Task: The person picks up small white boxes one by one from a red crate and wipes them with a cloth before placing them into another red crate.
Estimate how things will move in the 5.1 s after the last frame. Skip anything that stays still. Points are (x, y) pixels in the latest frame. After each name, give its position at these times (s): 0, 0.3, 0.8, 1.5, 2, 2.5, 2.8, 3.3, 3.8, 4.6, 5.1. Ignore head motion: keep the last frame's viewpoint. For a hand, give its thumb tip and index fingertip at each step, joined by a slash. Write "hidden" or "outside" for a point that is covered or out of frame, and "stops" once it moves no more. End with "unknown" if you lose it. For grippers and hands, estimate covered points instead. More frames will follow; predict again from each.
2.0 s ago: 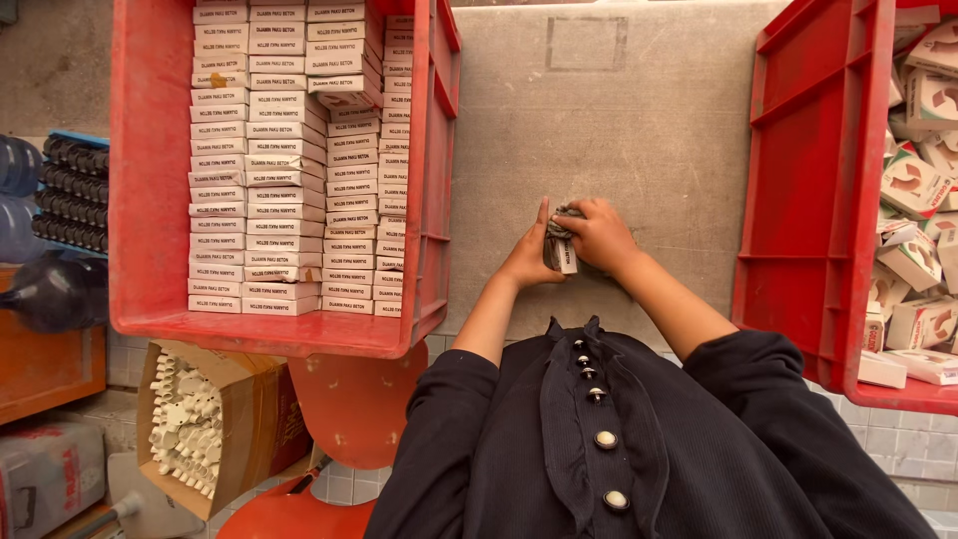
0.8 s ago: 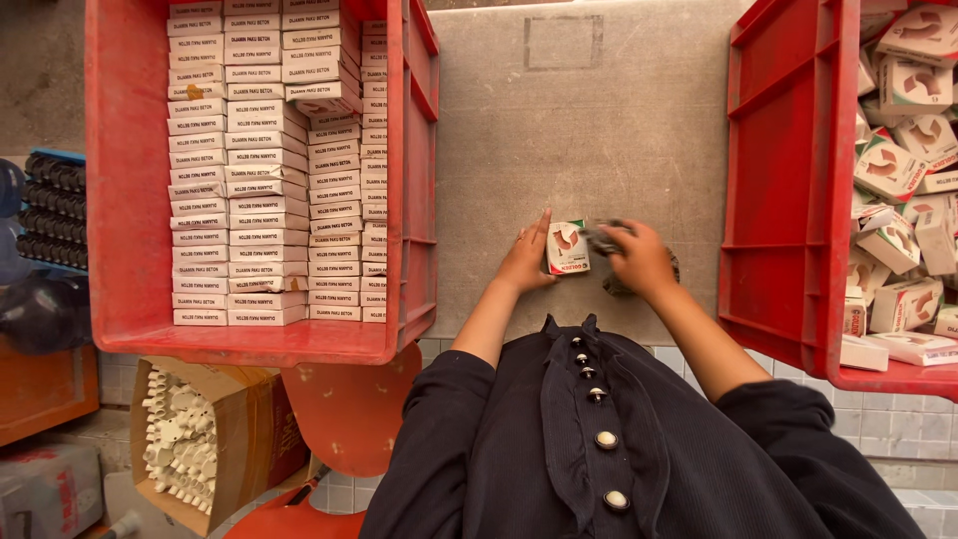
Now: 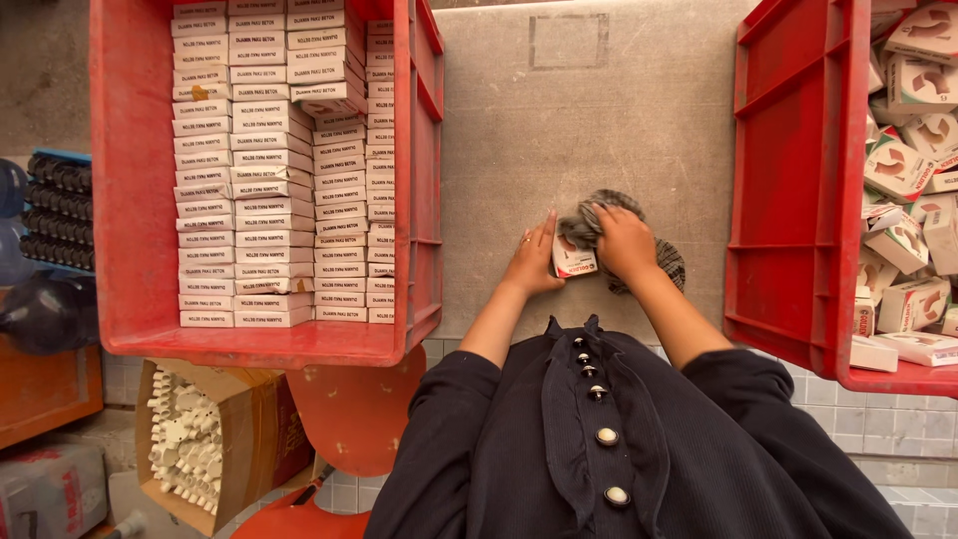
small white printed box: (575, 253) (533, 243) (432, 157) (327, 110) stops
small white printed box: hidden hidden hidden hidden hidden hidden hidden hidden outside outside (592, 235)
grey striped cloth: (623, 234) (642, 243) stops
left hand: (567, 290)/(558, 210) (552, 283)/(507, 232) (436, 237)/(337, 182) (270, 88)/(284, 118) (272, 97)/(287, 119) (270, 98)/(295, 128) (356, 30)/(335, 40) outside/(922, 77) outside outside (594, 282)/(577, 199)
right hand: (600, 235)/(586, 200) (599, 261)/(615, 235) (463, 184)/(444, 148) (313, 63)/(349, 84) (253, 46)/(324, 82) (293, 48)/(316, 72) (435, 23)/(423, 44) outside outside outside (605, 240)/(611, 204)

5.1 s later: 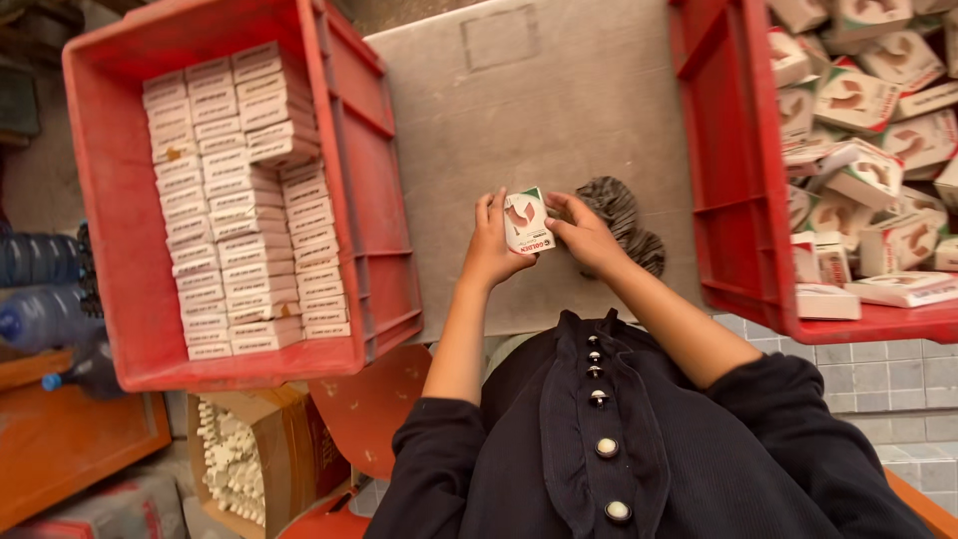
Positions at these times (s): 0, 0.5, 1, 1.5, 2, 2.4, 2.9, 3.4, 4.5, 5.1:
small white printed box: (527, 222) (505, 248) (504, 249) (505, 250) (503, 254) (501, 249) (506, 250) (503, 249) (503, 248) (512, 251)
grey striped cloth: (620, 222) (565, 229) (552, 234) (555, 232) (549, 234) (551, 241) (563, 246) (562, 262) (559, 263) (562, 244)
left hand: (537, 267)/(507, 189) (511, 285)/(492, 218) (508, 285)/(492, 220) (510, 285)/(492, 221) (505, 287)/(483, 216) (504, 285)/(479, 214) (506, 290)/(479, 215) (504, 286)/(478, 214) (508, 285)/(478, 215) (526, 295)/(504, 209)
right hand: (537, 224)/(542, 189) (544, 243)/(523, 233) (550, 261)/(509, 239) (541, 270)/(502, 229) (529, 274)/(483, 234) (549, 278)/(494, 263) (561, 290)/(529, 287) (495, 289)/(471, 266) (503, 281)/(479, 259) (552, 218)/(540, 189)

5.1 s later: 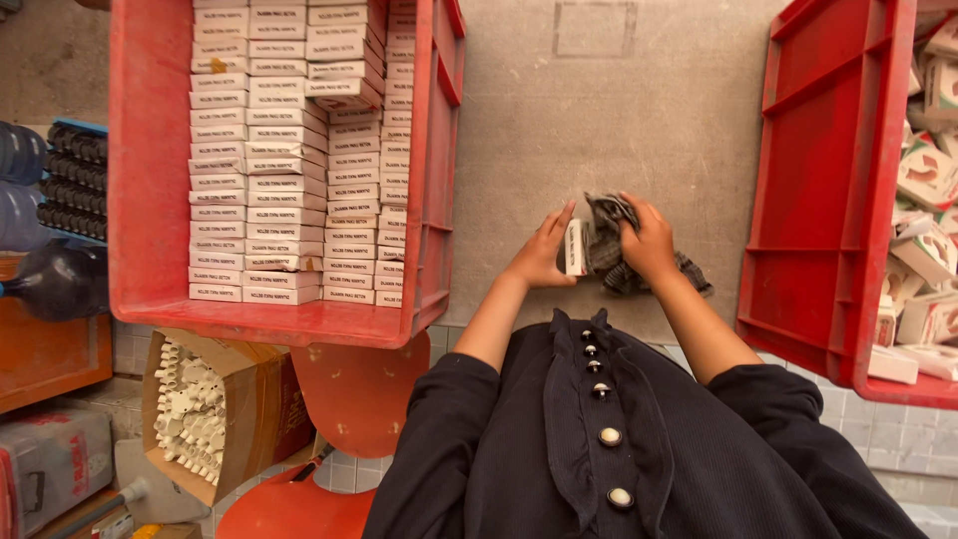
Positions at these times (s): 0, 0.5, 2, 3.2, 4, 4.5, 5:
small white printed box: (575, 247) (584, 250) (586, 261) (587, 252) (581, 259) (581, 259) (598, 253)
grey striped cloth: (626, 250) (642, 261) (628, 275) (652, 278) (659, 267) (663, 261) (670, 271)
left hand: (578, 294)/(577, 202) (601, 280)/(588, 193) (583, 297)/(589, 211) (581, 288)/(581, 204) (582, 291)/(577, 208) (583, 295)/(571, 206) (596, 299)/(600, 204)
right hand: (620, 222)/(616, 190) (600, 257)/(579, 251) (616, 247)/(597, 221) (601, 285)/(561, 257) (606, 273)/(570, 235) (602, 266)/(565, 237) (649, 262)/(625, 223)

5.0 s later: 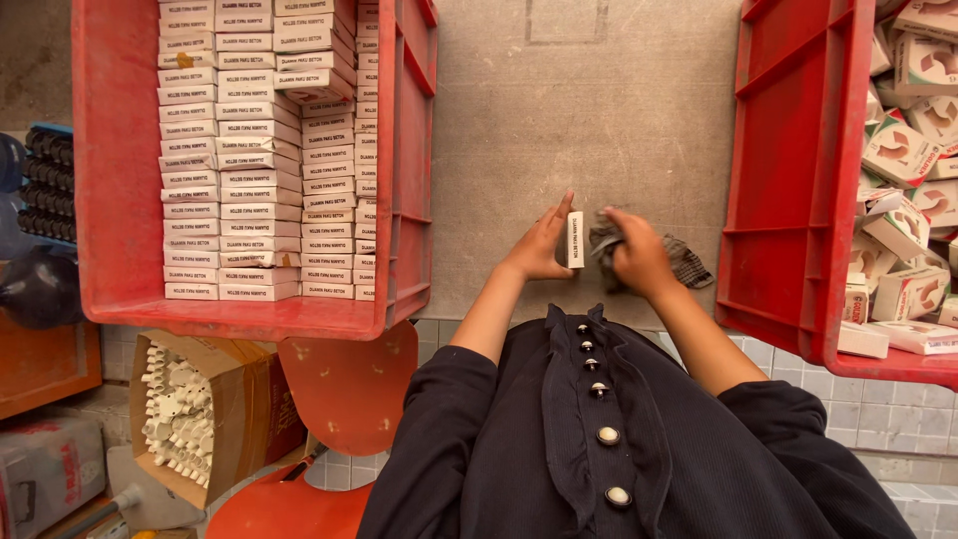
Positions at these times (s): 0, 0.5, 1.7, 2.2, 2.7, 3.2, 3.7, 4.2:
small white printed box: (575, 240) (579, 241) (569, 249) (569, 245) (549, 203) (467, 159) (286, 114) (286, 104)
grey striped cloth: (647, 256) (648, 250) (636, 244) (642, 252) (636, 238) stops
left hand: (574, 286)/(575, 191) (585, 280)/(581, 180) (561, 290)/(577, 202) (565, 280)/(565, 197) (546, 247)/(525, 188) (452, 199)/(433, 157) (291, 127)/(240, 95) (262, 83)/(262, 99)
right hand: (626, 247)/(600, 209) (603, 251)/(574, 213) (619, 233)/(592, 206) (599, 263)/(586, 234) (592, 198)/(588, 213) (512, 197)/(491, 186) (271, 90)/(291, 92) (247, 59)/(313, 76)

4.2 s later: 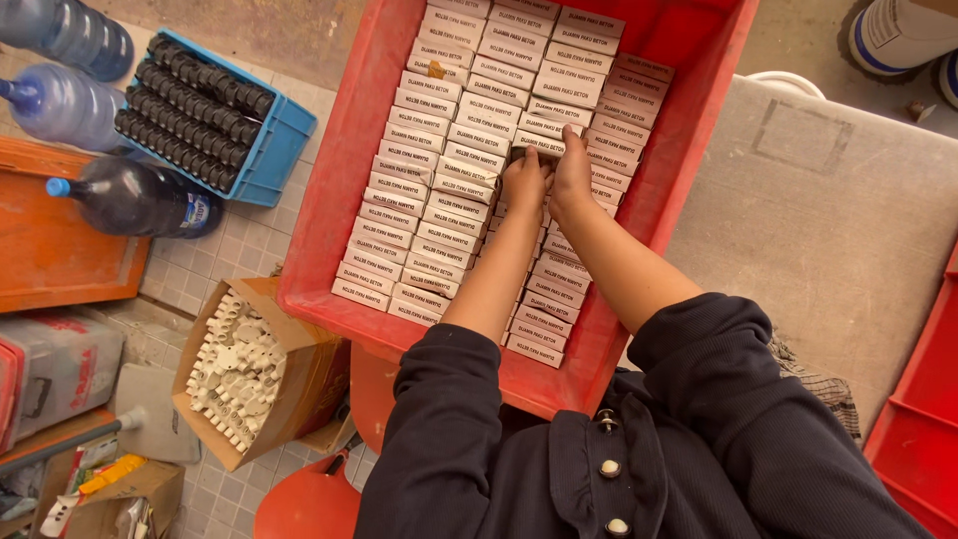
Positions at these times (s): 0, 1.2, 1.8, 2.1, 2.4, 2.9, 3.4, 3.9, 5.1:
small white printed box: (537, 147) (560, 155) stops
small white printed box: hidden hidden outside outside outside outside (731, 371) (755, 370) (775, 366)
grey striped cloth: (816, 386) (816, 386) (816, 386) (816, 386) (816, 386) (816, 386) (816, 386) (853, 408) (805, 408)
left hand: (558, 136)/(522, 138) outside outside outside outside outside (748, 416)/(699, 350) (748, 414)/(751, 333) (752, 402)/(779, 319)
right hand: (563, 113)/(587, 134) outside outside outside outside outside (742, 364)/(726, 334) (843, 419)/(825, 383) (768, 408)/(743, 374)

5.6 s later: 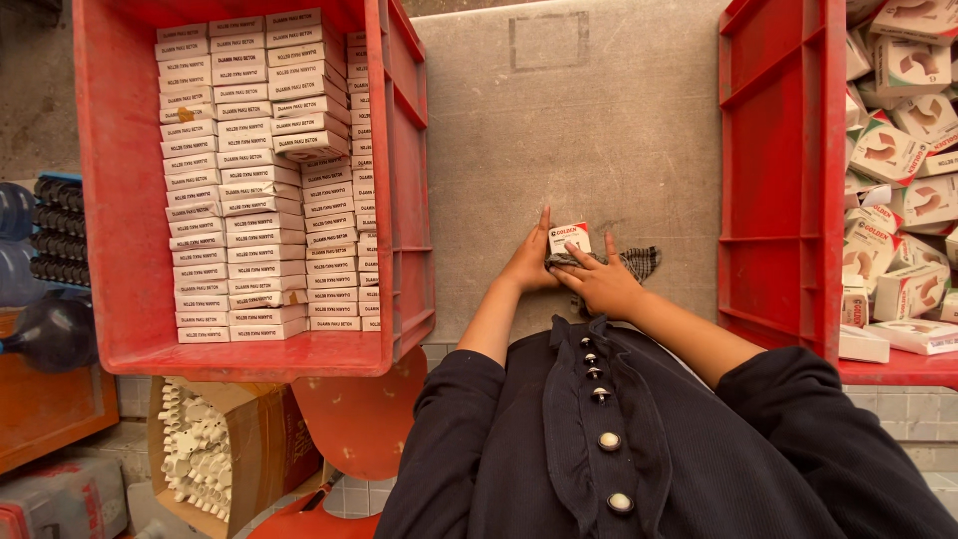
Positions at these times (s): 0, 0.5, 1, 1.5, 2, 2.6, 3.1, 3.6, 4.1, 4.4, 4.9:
grey striped cloth: (617, 268) (609, 262) (614, 268) (641, 259) (621, 255) (628, 260) (641, 251) (643, 256) (640, 251) (639, 257) (653, 260)
left hand: (568, 285)/(552, 202) (572, 287)/(548, 201) (567, 288)/(550, 204) (580, 293)/(567, 201) (584, 289)/(564, 198) (582, 291)/(565, 197) (567, 295)/(571, 209) (561, 296)/(561, 209) stops
right hand: (590, 298)/(550, 275) (597, 292)/(578, 249) (580, 296)/(559, 257) (626, 260)/(611, 238) (609, 273)/(567, 255) (611, 270)/(560, 244) (620, 256)/(586, 235) (607, 276)/(560, 243) (569, 263)/(547, 234) (585, 287)/(548, 276) (625, 259)/(612, 210)

